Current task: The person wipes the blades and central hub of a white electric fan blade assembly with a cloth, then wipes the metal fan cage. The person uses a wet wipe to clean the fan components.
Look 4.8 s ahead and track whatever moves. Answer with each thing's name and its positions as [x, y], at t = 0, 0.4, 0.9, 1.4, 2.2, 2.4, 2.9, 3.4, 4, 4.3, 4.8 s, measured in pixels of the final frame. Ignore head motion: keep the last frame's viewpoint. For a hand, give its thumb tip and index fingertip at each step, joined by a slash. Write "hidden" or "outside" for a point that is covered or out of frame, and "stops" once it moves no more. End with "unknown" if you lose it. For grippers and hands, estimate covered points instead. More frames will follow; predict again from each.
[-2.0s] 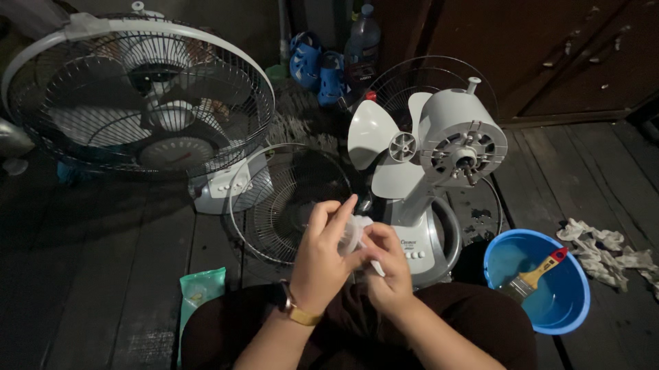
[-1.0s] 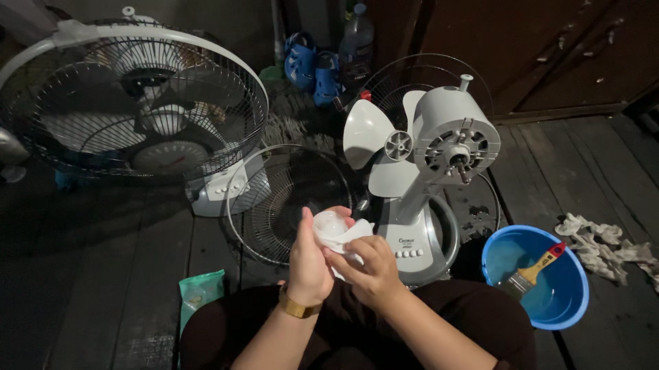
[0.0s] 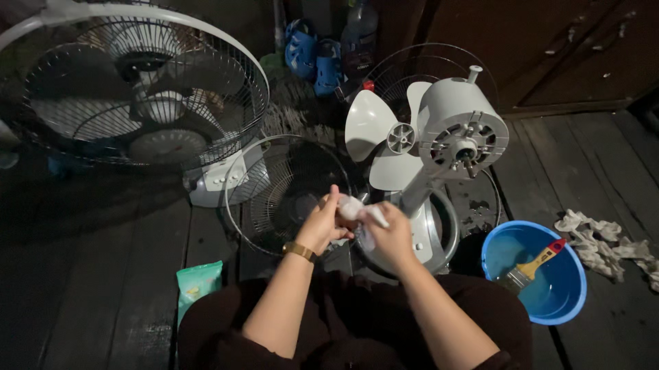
white wet wipe: [371, 218] [343, 222] [364, 228] [368, 224] [380, 222] [366, 228] [358, 234] [377, 217] [375, 225] [394, 211] [358, 215]
white round blade cap: [349, 209] [333, 210] [343, 216] [336, 213] [347, 219] [351, 216] [348, 217] [359, 211] [370, 215] [374, 216] hidden
white star-shaped lock nut: hidden [340, 238] [340, 238] [340, 238] hidden hidden hidden hidden [348, 236] [350, 198] [351, 207]
left hand: [332, 187]/[348, 197] [319, 188]/[346, 194] [328, 191]/[360, 200] [314, 187]/[350, 194] [330, 192]/[362, 201] [341, 199]/[366, 203] [335, 198]/[358, 203] [345, 198]/[355, 195] [347, 237]/[351, 226] [342, 194]/[351, 184] [342, 219]/[358, 193]
right hand: [361, 220]/[361, 213] [353, 239]/[339, 220] [359, 233]/[353, 223] [375, 227]/[366, 214] [373, 220]/[374, 212] [367, 227]/[369, 219] [355, 236]/[354, 225] [375, 214]/[372, 215] [375, 223]/[383, 220] [390, 208]/[392, 204] [367, 238]/[353, 213]

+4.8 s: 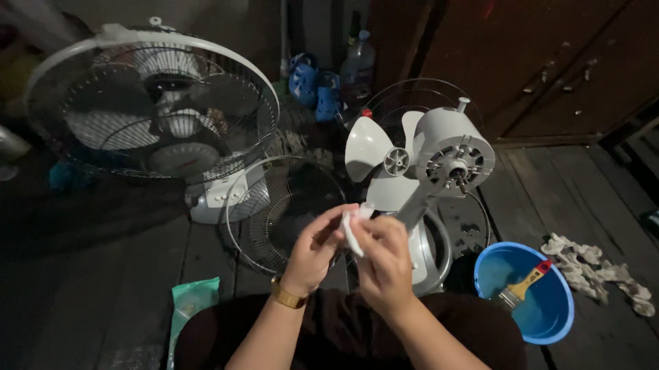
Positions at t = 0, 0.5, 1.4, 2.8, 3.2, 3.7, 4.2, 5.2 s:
white wet wipe: [355, 227] [353, 233] [374, 262] [390, 227] [375, 243] [351, 244] [359, 246] [350, 236]
white star-shaped lock nut: [348, 221] [350, 235] [364, 245] [353, 236] [354, 248] [336, 247] [328, 247] [333, 243]
left hand: [340, 231]/[354, 208] [343, 238]/[357, 214] [370, 260]/[369, 225] [350, 241]/[362, 216] [369, 263]/[350, 209] [307, 229]/[352, 234] [285, 220]/[340, 236] [324, 214]/[339, 226]
right hand: [363, 250]/[351, 226] [357, 254]/[346, 233] [372, 260]/[356, 247] [399, 242]/[389, 221] [384, 263]/[372, 241] [355, 257]/[340, 237] [357, 262]/[345, 243] [364, 251]/[349, 233]

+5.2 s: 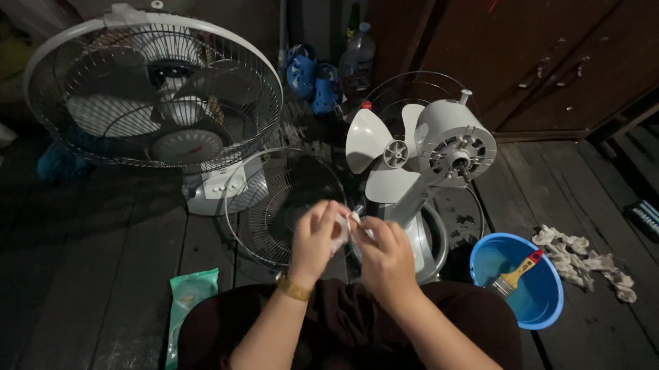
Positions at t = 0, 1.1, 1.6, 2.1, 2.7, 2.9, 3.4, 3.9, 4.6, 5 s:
white wet wipe: [355, 226] [389, 233] [374, 237] [378, 245] [427, 221] [407, 214] [319, 162] [333, 212] [330, 199] [296, 239]
white star-shaped lock nut: [339, 232] [379, 226] hidden hidden hidden hidden hidden hidden hidden hidden
wire fan cage with round center badge: [299, 218] [299, 218] [303, 216] [296, 212] [331, 244] [328, 233] [328, 282] [336, 295] [336, 286] [358, 278]
left hand: [331, 204]/[344, 216] [307, 209]/[290, 206] [253, 243]/[248, 252] [271, 243]/[257, 230] [278, 300]/[265, 262] [279, 291]/[265, 255] [222, 294]/[236, 266] [228, 289]/[244, 264] [232, 285]/[245, 257] [253, 282]/[263, 255]
right hand: [369, 241]/[355, 223] [383, 227]/[382, 232] [361, 236]/[376, 236] [375, 224]/[375, 225] [430, 221]/[430, 207] [410, 224]/[413, 200] [333, 187]/[315, 171] [363, 243]/[334, 228] [347, 222]/[327, 209] [311, 265]/[295, 256]

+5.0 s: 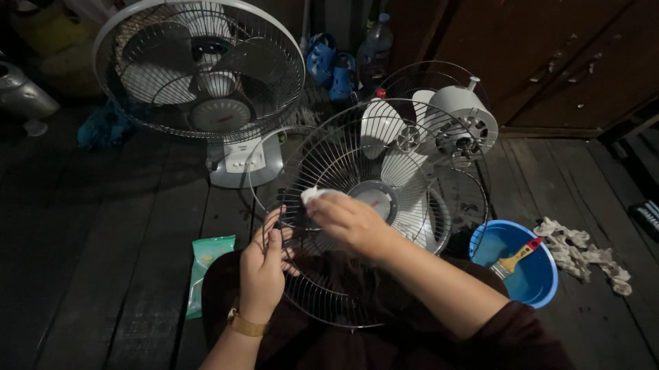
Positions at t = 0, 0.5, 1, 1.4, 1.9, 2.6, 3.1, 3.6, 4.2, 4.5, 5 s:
white wet wipe: [314, 195] [337, 157] [348, 147] [306, 181] [340, 112] [309, 149] [291, 214] [321, 145] [313, 158] [287, 234] [268, 232]
wire fan cage with round center badge: [371, 206] [376, 205] [375, 213] [378, 208] [360, 201] [340, 184] [331, 187] [342, 189] [343, 188] [333, 174] [331, 164]
left hand: [275, 230]/[283, 210] [282, 229]/[289, 208] [284, 231]/[291, 211] [284, 230]/[289, 212] [263, 227]/[272, 207] [248, 221]/[255, 200] [244, 222]/[250, 204] [255, 227]/[258, 203] [257, 224]/[260, 202] [242, 222]/[249, 201] [247, 226]/[250, 204]
right hand: [326, 219]/[313, 209] [335, 177]/[331, 170] [354, 163]/[354, 162] [316, 204]/[306, 192] [339, 135]/[336, 132] [320, 175]/[313, 169] [311, 235]/[294, 215] [329, 170]/[319, 158] [331, 181]/[317, 167] [308, 258]/[289, 244] [288, 251]/[276, 241]

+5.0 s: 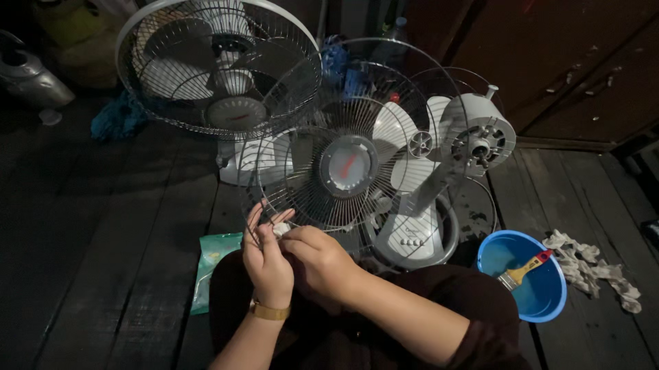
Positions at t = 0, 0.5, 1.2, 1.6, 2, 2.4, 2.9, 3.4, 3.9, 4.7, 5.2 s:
white wet wipe: [281, 229] [273, 218] [312, 174] [296, 171] [311, 137] [328, 106] [342, 96] [359, 101] [375, 109] [364, 142] [376, 146]
wire fan cage with round center badge: [348, 165] [352, 170] [357, 169] [363, 173] [371, 180] [362, 184] [347, 184] [345, 189] [347, 190] [343, 184] [340, 178]
left hand: [261, 222]/[264, 200] [269, 231]/[269, 209] [276, 235]/[276, 212] [272, 233]/[273, 210] [282, 234]/[281, 214] [270, 230]/[275, 208] [246, 223]/[258, 203] [244, 222]/[256, 203] [244, 224]/[257, 204] [246, 226]/[254, 205] [244, 229]/[250, 207]
right hand: [301, 249]/[289, 239] [290, 237]/[281, 228] [314, 196]/[305, 186] [308, 198]/[299, 184] [315, 157]/[313, 150] [334, 127]/[330, 118] [355, 128]/[344, 116] [372, 132]/[359, 118] [386, 138]/[373, 125] [373, 160]/[363, 154] [378, 164]/[373, 159]

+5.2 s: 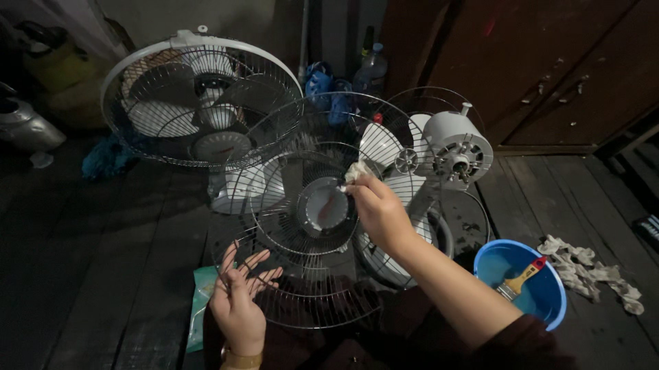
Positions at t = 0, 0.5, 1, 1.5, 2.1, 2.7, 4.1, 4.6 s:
white wet wipe: [356, 173] [367, 171] [366, 183] [368, 185] [387, 192] [359, 212] [327, 230] [306, 214]
wire fan cage with round center badge: [324, 207] [327, 202] [326, 198] [324, 190] [327, 189] [327, 189] [348, 199] [352, 199]
left hand: [232, 266]/[238, 242] [237, 269]/[241, 243] [233, 266]/[236, 240] [231, 260]/[235, 234] [233, 259]/[237, 233] [239, 258]/[241, 233] [255, 256]/[261, 233] [261, 259]/[266, 238]
right hand: [360, 190]/[354, 185] [366, 187]/[361, 176] [370, 202]/[359, 189] [377, 207]/[367, 198] [390, 207]/[381, 200] [364, 228]/[354, 224] [332, 253]/[319, 231] [323, 232]/[310, 218]

